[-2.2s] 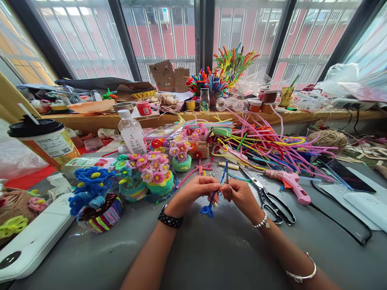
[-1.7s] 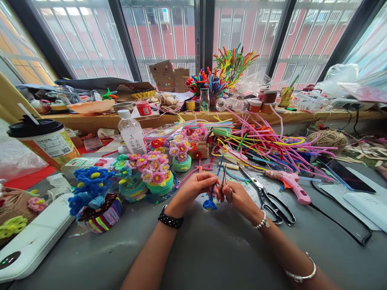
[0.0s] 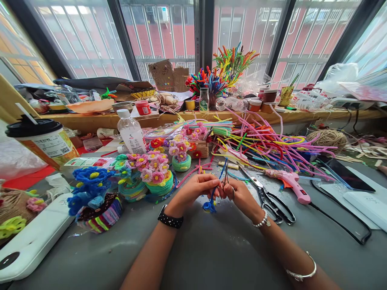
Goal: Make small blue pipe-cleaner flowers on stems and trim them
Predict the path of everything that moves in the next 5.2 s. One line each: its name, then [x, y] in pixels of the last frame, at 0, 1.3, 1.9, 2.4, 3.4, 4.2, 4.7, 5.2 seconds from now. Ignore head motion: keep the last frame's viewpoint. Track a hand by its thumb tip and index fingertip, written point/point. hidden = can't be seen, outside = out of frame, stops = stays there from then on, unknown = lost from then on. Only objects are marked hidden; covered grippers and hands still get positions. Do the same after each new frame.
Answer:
small metal scissors: [226, 178] [219, 182] [220, 184] [223, 180] stops
right hand: [225, 186]/[221, 199] [217, 194]/[222, 209] [221, 194]/[217, 205] [220, 189]/[224, 205] [220, 190]/[217, 203] [220, 185]/[224, 204] [225, 185]/[214, 196] [220, 185]/[222, 201]

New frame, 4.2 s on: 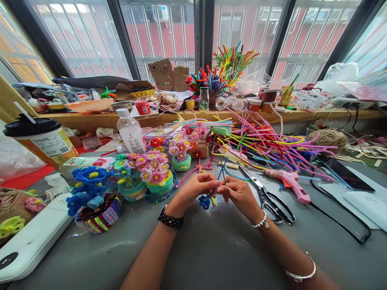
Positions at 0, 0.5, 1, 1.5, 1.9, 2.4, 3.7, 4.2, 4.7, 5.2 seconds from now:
small metal scissors: [224, 180] [225, 178] [225, 178] [225, 178] [225, 178] [227, 177] [227, 176] [229, 175] [237, 171] [227, 174]
right hand: [220, 184]/[225, 204] [225, 185]/[214, 196] [220, 184]/[222, 201] [223, 185]/[220, 201] [221, 184]/[224, 203] [226, 183]/[217, 196] [219, 184]/[222, 186] [221, 182]/[224, 192] [230, 174]/[223, 185] [224, 183]/[217, 182]

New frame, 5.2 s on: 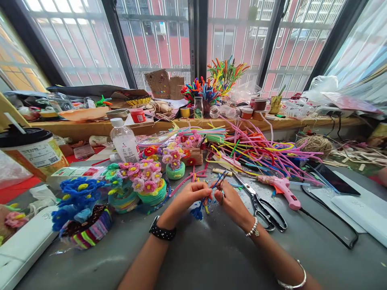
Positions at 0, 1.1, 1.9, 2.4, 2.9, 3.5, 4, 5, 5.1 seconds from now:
blue pipe-cleaner flower on a stem: [197, 212] [201, 213] [205, 193] [206, 198] stops
small metal scissors: [220, 181] [229, 179] [216, 187] [214, 193] [212, 193] [211, 192] [214, 190] stops
left hand: [213, 189]/[209, 198] [214, 191]/[215, 199] [209, 184]/[209, 190] [212, 190]/[208, 195] [211, 190]/[208, 195] [210, 189]/[207, 193] [210, 190]/[208, 195] [211, 190]/[204, 195] [211, 191]/[204, 196]
right hand: [216, 191]/[210, 189] [217, 184]/[216, 191] [220, 192]/[209, 208] [210, 203]/[210, 218] [209, 203]/[212, 219] [207, 203]/[216, 221] [210, 199]/[219, 217] stops

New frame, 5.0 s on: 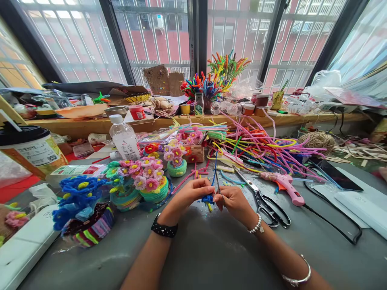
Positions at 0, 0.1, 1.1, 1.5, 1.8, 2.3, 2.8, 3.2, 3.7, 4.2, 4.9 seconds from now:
blue pipe-cleaner flower on a stem: [208, 198] [208, 199] [207, 202] [204, 196] [207, 197] [205, 199] [205, 201] [203, 199] [204, 205] [204, 201] [202, 200]
small metal scissors: [218, 187] [219, 187] [216, 197] [216, 187] [223, 178] [216, 187] [216, 186] [216, 186] [214, 191] [216, 187] [216, 186]
right hand: [213, 194]/[222, 213] [213, 194]/[222, 213] [212, 202]/[214, 226] [210, 194]/[212, 212] [217, 185]/[216, 201] [215, 198]/[215, 209] [210, 194]/[219, 210] [210, 194]/[220, 210] [214, 202]/[215, 212] [210, 195]/[221, 212] [210, 194]/[221, 208]

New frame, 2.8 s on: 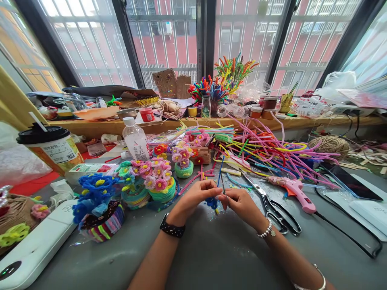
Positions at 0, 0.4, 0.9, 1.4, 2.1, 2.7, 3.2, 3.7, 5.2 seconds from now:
left hand: [222, 190]/[216, 195] [220, 187]/[214, 193] [223, 196]/[214, 199] [221, 188]/[213, 192] [221, 187]/[215, 194] [222, 188]/[216, 194] [219, 183]/[220, 194] [216, 181]/[217, 190] [220, 185]/[218, 194]
right hand: [218, 195]/[225, 212] [218, 195]/[227, 213] [222, 204]/[221, 214] [218, 197]/[227, 214] [217, 196]/[228, 210] [223, 192]/[226, 209] [225, 197]/[221, 210] [221, 193]/[226, 213] [219, 197]/[224, 209]

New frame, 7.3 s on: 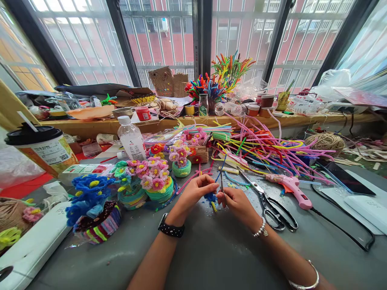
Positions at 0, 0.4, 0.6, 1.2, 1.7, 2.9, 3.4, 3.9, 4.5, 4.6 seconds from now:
blue pipe-cleaner flower on a stem: [210, 197] [213, 196] [212, 197] [215, 195] [214, 191] [209, 166] [209, 166] [209, 166] [207, 167] [206, 167]
small metal scissors: [222, 184] [225, 184] [224, 183] [226, 181] [228, 180] [240, 178] [237, 180] [239, 179] [231, 184] [230, 185]
left hand: [220, 185]/[213, 188] [221, 187]/[215, 191] [220, 186]/[214, 191] [221, 187]/[218, 190] [219, 185]/[216, 188] [227, 190]/[221, 170] unknown
right hand: [217, 191]/[219, 205] [220, 190]/[221, 202] [218, 189]/[224, 205] [222, 185]/[226, 202] [223, 185]/[227, 203] [226, 183]/[228, 190] [224, 185]/[226, 192] [225, 184]/[226, 191] [216, 192]/[218, 198] [214, 194]/[217, 200]

